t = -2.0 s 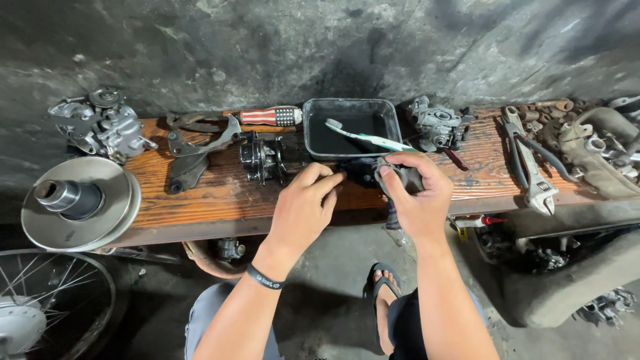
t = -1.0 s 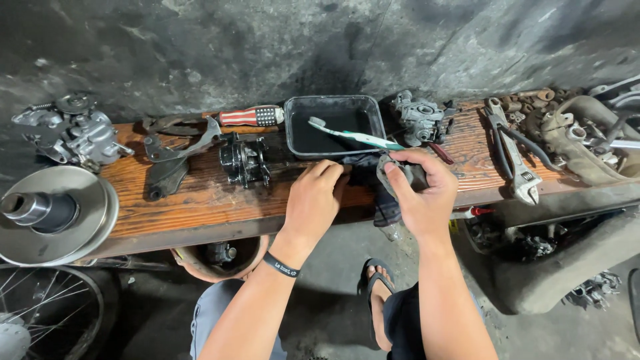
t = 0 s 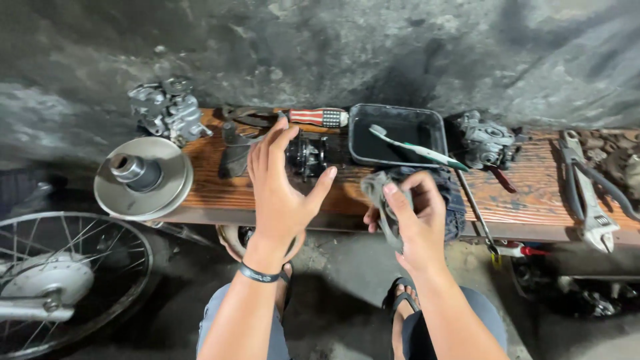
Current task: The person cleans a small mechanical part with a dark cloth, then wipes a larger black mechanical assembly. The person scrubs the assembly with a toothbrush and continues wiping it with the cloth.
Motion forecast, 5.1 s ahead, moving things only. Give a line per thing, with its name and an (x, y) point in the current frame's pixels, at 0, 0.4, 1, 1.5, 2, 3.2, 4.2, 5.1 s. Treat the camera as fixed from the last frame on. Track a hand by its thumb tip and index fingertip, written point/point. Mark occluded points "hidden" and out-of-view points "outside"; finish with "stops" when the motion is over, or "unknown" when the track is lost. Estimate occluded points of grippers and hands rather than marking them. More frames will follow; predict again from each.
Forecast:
grey cloth rag: (384, 202) (370, 205) (394, 175) (387, 170) (436, 156) (343, 211) (321, 171) (329, 169)
black brake caliper: (308, 156) (310, 159) (309, 157) (351, 183) (347, 158) (312, 157) (316, 164) (319, 165)
left hand: (335, 167)/(299, 129) (342, 186)/(294, 130) (338, 174)/(298, 130) (378, 212)/(350, 154) (368, 176)/(331, 136) (273, 151)/(287, 150) (302, 160)/(306, 151) (313, 166)/(311, 154)
right hand: (392, 187)/(400, 191) (365, 201)/(373, 197) (395, 184)/(409, 167) (367, 169)/(386, 159) (426, 160)/(446, 144) (349, 215)/(363, 204) (339, 206)/(327, 172) (331, 209)/(333, 171)

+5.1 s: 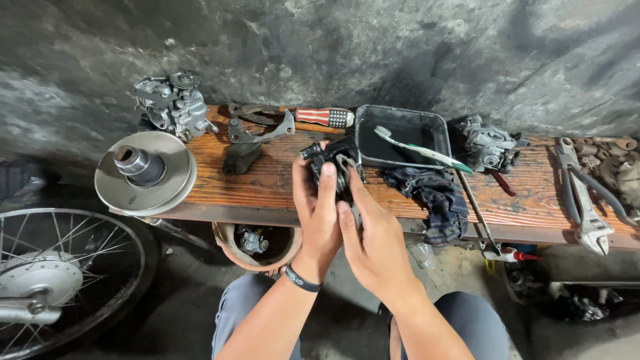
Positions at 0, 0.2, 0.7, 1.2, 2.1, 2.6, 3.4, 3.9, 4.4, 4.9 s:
grey cloth rag: (344, 170) (346, 171) (365, 188) (375, 206) (378, 208) (384, 198) (364, 221) (392, 192) (379, 201) (388, 189)
black brake caliper: (331, 166) (333, 166) (349, 172) (353, 170) (370, 182) (372, 182) (356, 178) (343, 183) (354, 188) (357, 184)
left hand: (330, 165)/(328, 154) (336, 168)/(330, 146) (344, 174)/(344, 157) (332, 184)/(350, 155) (361, 179)/(364, 187) (347, 175)/(353, 185) (324, 172)/(341, 172) (323, 171)/(334, 155) (339, 167)/(341, 174) (340, 166)/(340, 172)
right hand: (346, 209)/(347, 172) (347, 212)/(350, 170) (367, 197)/(367, 189) (403, 203)/(401, 204) (371, 194)/(377, 162) (369, 199)/(374, 208) (361, 221)/(359, 232) (414, 212)/(418, 196) (374, 203)/(374, 200) (386, 195)/(397, 195)

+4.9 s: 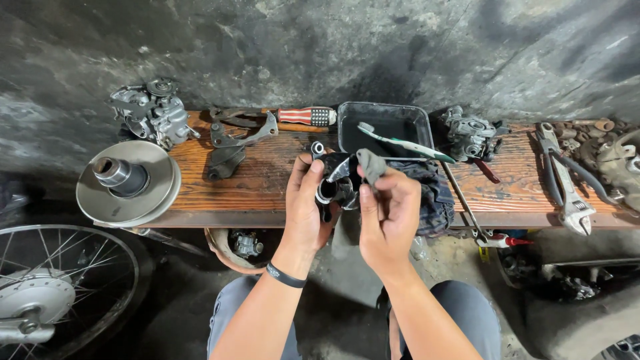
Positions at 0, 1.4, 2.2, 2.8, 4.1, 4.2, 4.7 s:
grey cloth rag: (366, 180) (365, 197) (366, 179) (371, 178) (387, 199) (384, 195) (446, 180)
black brake caliper: (336, 177) (333, 169) (336, 169) (352, 176) (379, 191) (393, 191) (422, 143)
left hand: (318, 160)/(319, 166) (313, 156)/(308, 154) (377, 199)/(338, 144) (373, 209)/(339, 138) (373, 207)/(372, 157) (373, 190)/(365, 154) (381, 203)/(381, 192)
right hand: (364, 186)/(375, 185) (344, 204)/(360, 165) (380, 191)/(368, 176) (365, 190)/(364, 156) (385, 183)/(381, 173) (400, 181)/(392, 169) (449, 189)/(463, 167)

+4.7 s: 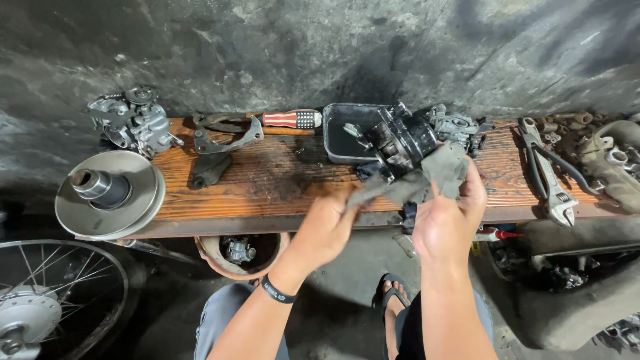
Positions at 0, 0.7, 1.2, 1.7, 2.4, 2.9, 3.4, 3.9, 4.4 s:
grey cloth rag: (425, 178) (347, 212) (336, 226) (355, 233) (344, 206) (358, 205) (328, 214) (365, 220) (377, 197)
black brake caliper: (400, 142) (312, 181) (297, 190) (304, 190) (305, 186) (336, 195) (314, 183) (327, 184) (343, 195)
left hand: (362, 203)/(363, 191) (271, 210)/(290, 140) (239, 177)/(292, 144) (244, 186)/(295, 148) (285, 196)/(288, 153) (341, 268)/(329, 163) (304, 229)/(294, 155) (323, 205)/(302, 167) (365, 227)/(328, 175)
right hand: (428, 187)/(441, 164) (355, 206)/(344, 193) (330, 225)/(332, 213) (349, 229)/(351, 219) (347, 205)/(338, 192) (356, 201)/(360, 192) (326, 219)/(327, 218) (351, 213)/(363, 214) (367, 188)/(371, 188)

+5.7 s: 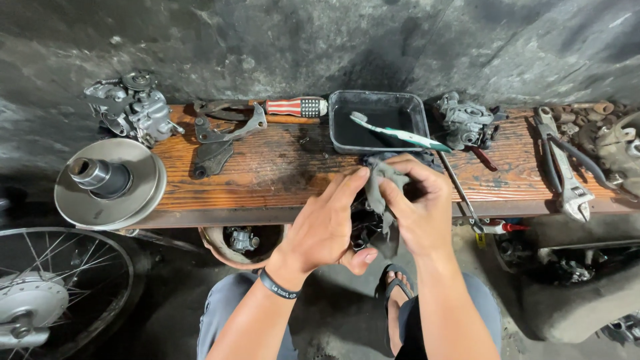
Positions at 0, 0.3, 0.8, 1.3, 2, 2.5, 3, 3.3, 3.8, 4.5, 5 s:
grey cloth rag: (384, 195) (387, 194) (326, 195) (346, 209) (353, 197) (349, 191) (379, 189) (397, 211) (364, 193) (346, 214) (328, 224)
black brake caliper: (366, 215) (360, 210) (315, 178) (329, 182) (321, 183) (316, 183) (306, 180) (312, 184) (327, 187) (315, 183) (314, 188)
left hand: (375, 255)/(363, 168) (361, 253)/(351, 163) (320, 240)/(296, 149) (335, 230)/(310, 160) (333, 234)/(304, 161) (319, 242)/(297, 161) (288, 224)/(288, 155) (288, 228)/(288, 158) (343, 239)/(311, 168) (322, 234)/(293, 165) (312, 253)/(303, 159)
right hand: (377, 183)/(378, 184) (377, 192)/(375, 181) (332, 209)/(321, 203) (359, 199)/(354, 208) (344, 198)/(347, 186) (328, 218)/(327, 207) (426, 188)/(416, 183) (432, 188)/(430, 199) (354, 208)/(351, 190) (343, 197)/(344, 205) (331, 230)/(313, 203)

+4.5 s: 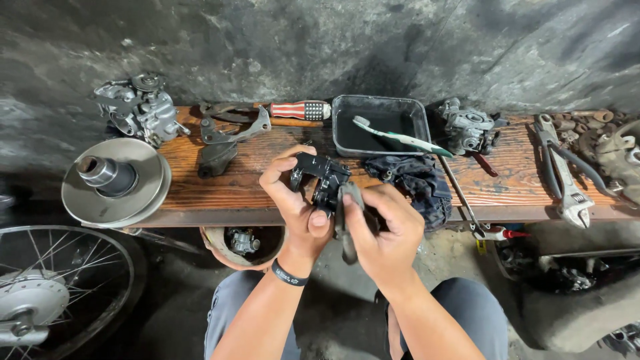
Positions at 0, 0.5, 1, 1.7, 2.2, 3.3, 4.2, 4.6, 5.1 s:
grey cloth rag: (350, 212) (332, 222) (320, 207) (344, 196) (322, 208) (347, 247) (375, 191) (367, 201) (376, 182)
black brake caliper: (320, 181) (319, 186) (307, 181) (317, 189) (294, 178) (297, 175) (333, 167) (325, 171) (338, 177)
left hand: (327, 231)/(298, 164) (317, 249)/(308, 158) (312, 238)/(295, 152) (327, 249)/(310, 166) (246, 195)/(273, 151) (240, 161)/(281, 140) (339, 189)/(324, 127) (352, 209)/(329, 144) (361, 206)/(340, 157)
right hand: (347, 196)/(348, 204) (335, 228)/(317, 201) (328, 215)/(318, 206) (355, 194)/(344, 167) (326, 209)/(322, 185) (333, 236)/(333, 217) (364, 187)/(370, 184) (357, 206)/(371, 205) (371, 186)/(368, 186)

